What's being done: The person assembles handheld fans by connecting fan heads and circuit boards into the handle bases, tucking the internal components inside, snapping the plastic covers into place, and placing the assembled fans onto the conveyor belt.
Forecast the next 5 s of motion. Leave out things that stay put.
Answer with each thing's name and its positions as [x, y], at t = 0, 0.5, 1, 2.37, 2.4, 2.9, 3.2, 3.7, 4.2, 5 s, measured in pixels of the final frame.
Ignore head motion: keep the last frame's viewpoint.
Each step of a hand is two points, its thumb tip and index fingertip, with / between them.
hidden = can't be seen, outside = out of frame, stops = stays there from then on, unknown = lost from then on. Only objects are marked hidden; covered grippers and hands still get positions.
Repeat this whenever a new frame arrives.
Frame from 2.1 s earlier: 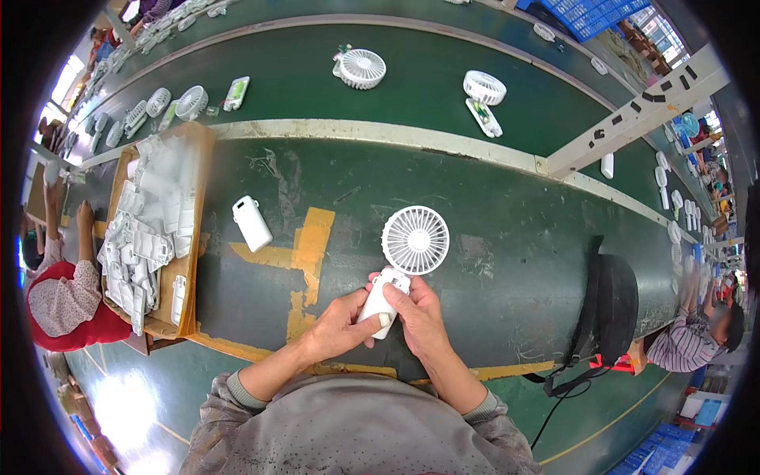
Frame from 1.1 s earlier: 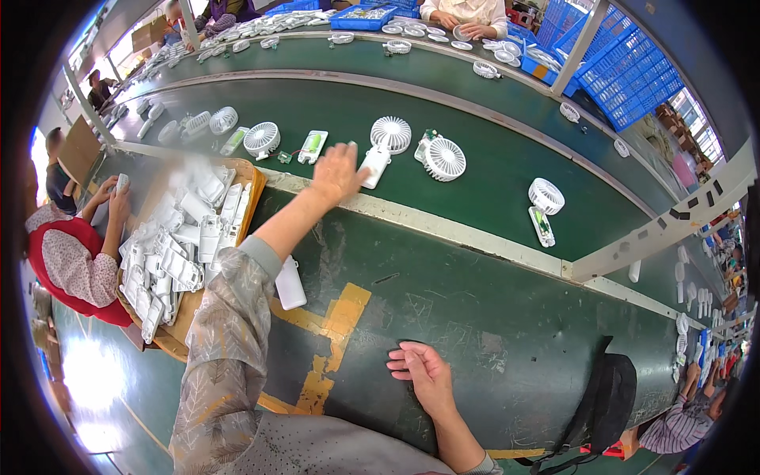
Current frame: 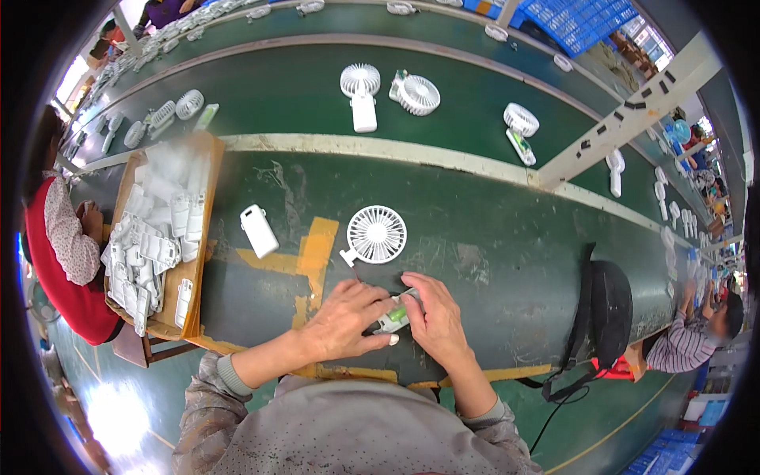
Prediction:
white handheld fan with wired battery handle: [380, 255] [384, 276] [359, 268] [397, 275] [397, 275] [396, 276] [395, 276] [395, 277] [393, 277] [388, 275]
left hand: [386, 336]/[394, 302] [374, 273]/[361, 228] [343, 268]/[335, 227] [377, 297]/[372, 259] [377, 305]/[382, 270] [377, 302]/[378, 291] [375, 299]/[376, 291] [367, 302]/[369, 296] [366, 301]/[368, 296] [372, 320]/[388, 299]
right hand: [410, 298]/[411, 279] [399, 339]/[406, 312] [404, 298]/[399, 290] [392, 302]/[381, 301] [393, 300]/[382, 299] [405, 290]/[383, 294] [411, 283]/[383, 292] [403, 286]/[381, 289] [400, 290]/[381, 292] [385, 310]/[379, 290]

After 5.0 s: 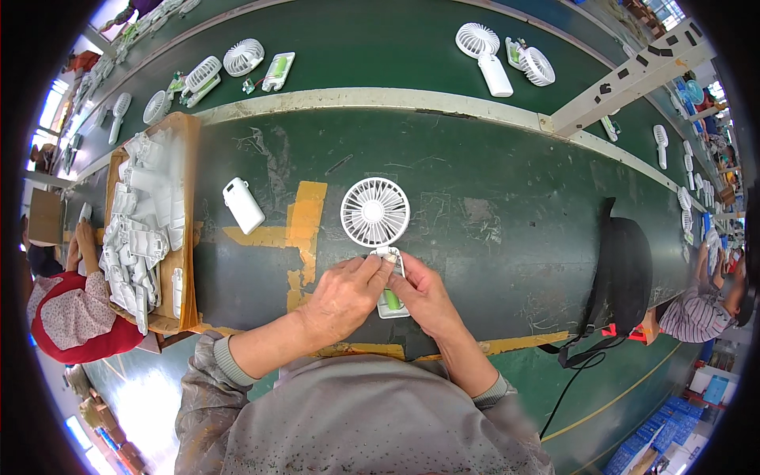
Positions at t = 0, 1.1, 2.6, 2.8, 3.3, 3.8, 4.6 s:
white plastic handle cover: [243, 205] [243, 205] [312, 234] [310, 238] [368, 282] [374, 280] [376, 280]
left hand: [372, 289]/[388, 264] [375, 283]/[373, 277] [312, 268]/[303, 230] [308, 266]/[289, 238] [367, 317]/[345, 267] [374, 314]/[352, 268] [376, 318]/[359, 265]
right hand: [386, 276]/[379, 253] [390, 252]/[380, 251] [395, 250]/[383, 247] [394, 253]/[381, 248] [394, 279]/[378, 247] [387, 289]/[374, 247] [384, 294]/[374, 248]

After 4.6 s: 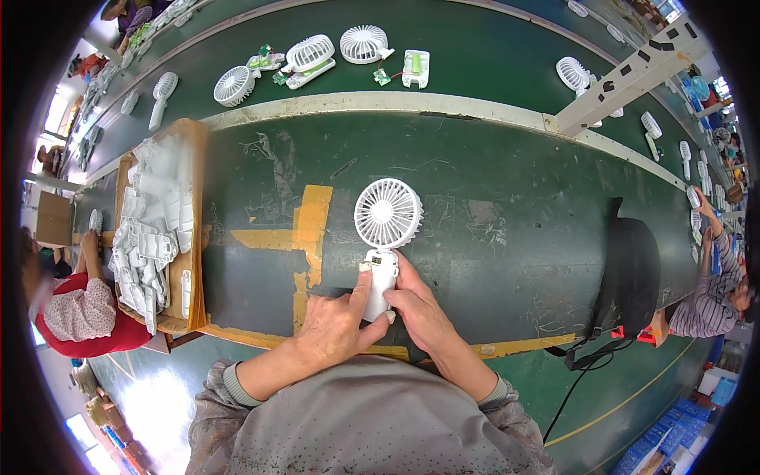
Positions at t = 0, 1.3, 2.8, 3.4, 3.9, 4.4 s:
white handheld fan with wired battery handle: [385, 243] [401, 244] [235, 52] [320, 42] stops
white plastic handle cover: [380, 283] [385, 284] [219, 77] [314, 65] stops
white handheld fan with wired battery handle: [240, 81] [240, 81] [240, 81] [318, 63] [278, 48] [363, 223]
left hand: [380, 320]/[363, 268] [386, 311]/[365, 279] [245, 100]/[230, 80] [328, 79]/[307, 83] [303, 63]/[299, 46] [348, 190]/[366, 161]
right hand: [388, 296]/[378, 250] [400, 273]/[387, 253] [395, 249]/[386, 238] [394, 252]/[383, 242] [410, 243]/[411, 220] [378, 326]/[355, 284]

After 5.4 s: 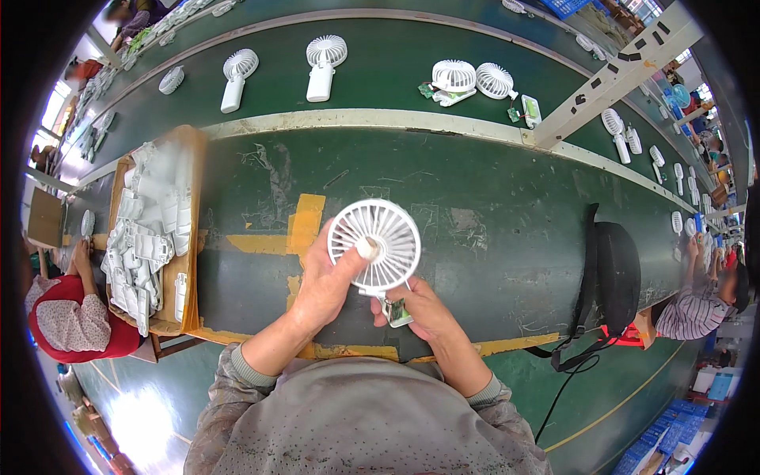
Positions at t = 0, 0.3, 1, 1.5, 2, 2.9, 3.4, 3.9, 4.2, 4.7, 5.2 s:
white handheld fan with wired battery handle: [378, 255] [375, 253] [379, 251] [390, 240] [383, 245] [379, 249] stops
left hand: [368, 247]/[369, 224] [362, 229]/[361, 217] [368, 242]/[354, 220] [400, 278]/[387, 272] [379, 272]/[372, 269] [362, 275]/[364, 267] [365, 278]/[370, 264] [363, 284]/[377, 263] [361, 284]/[377, 264] [360, 281]/[376, 265] [362, 275]/[371, 264]
right hand: [383, 285]/[372, 282] [378, 294]/[368, 286] [383, 278]/[375, 280] [395, 275]/[390, 271] [390, 267]/[380, 266] [399, 254]/[375, 264] [393, 260]/[375, 265] [392, 264]/[374, 266] [377, 283]/[372, 267] stops

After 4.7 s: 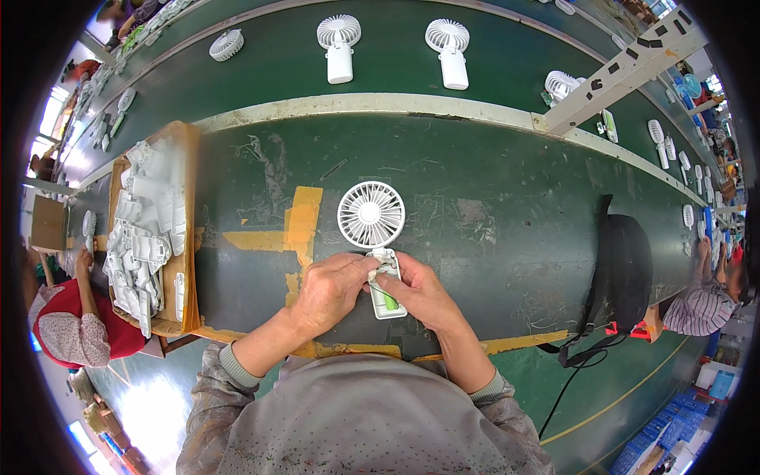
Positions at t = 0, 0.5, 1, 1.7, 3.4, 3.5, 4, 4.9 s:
white handheld fan with wired battery handle: [376, 245] [376, 245] [375, 246] [374, 244] [374, 244] [374, 244] [374, 244] [395, 236]
left hand: [359, 278]/[375, 262] [361, 272]/[370, 261] [360, 283]/[375, 262] [365, 289]/[382, 268] [372, 275]/[380, 262] [373, 275]/[380, 262] [371, 275]/[378, 259] [378, 285]/[376, 281]
right hand: [378, 280]/[370, 262] [377, 278]/[369, 262] [376, 280]/[368, 262] [380, 279]/[374, 262] [399, 259]/[381, 258] [398, 260]/[380, 258] [392, 267]/[377, 258] [400, 254]/[389, 249]

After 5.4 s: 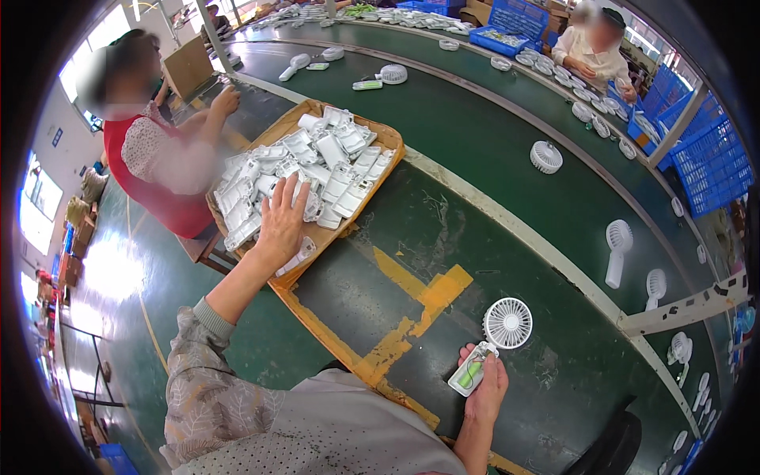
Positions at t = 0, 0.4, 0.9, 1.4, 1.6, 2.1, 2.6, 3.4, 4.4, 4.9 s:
bunch of white plastic covers: hidden [303, 185] [308, 153] [419, 242] [429, 236] stops
bunch of white plastic covers: hidden hidden hidden hidden hidden [237, 193] [254, 189] [390, 235] [395, 241] [395, 241]
white plastic handle cover: hidden hidden hidden hidden hidden hidden hidden hidden [443, 273] [443, 308]
left hand: [295, 230]/[305, 185] [296, 206]/[307, 167] [298, 167]/[294, 131] [407, 266]/[405, 231] [391, 253]/[386, 205] [264, 238]/[237, 189] [269, 224]/[266, 186] [385, 255]/[390, 208] [432, 291]/[430, 288] [408, 319]/[432, 293]

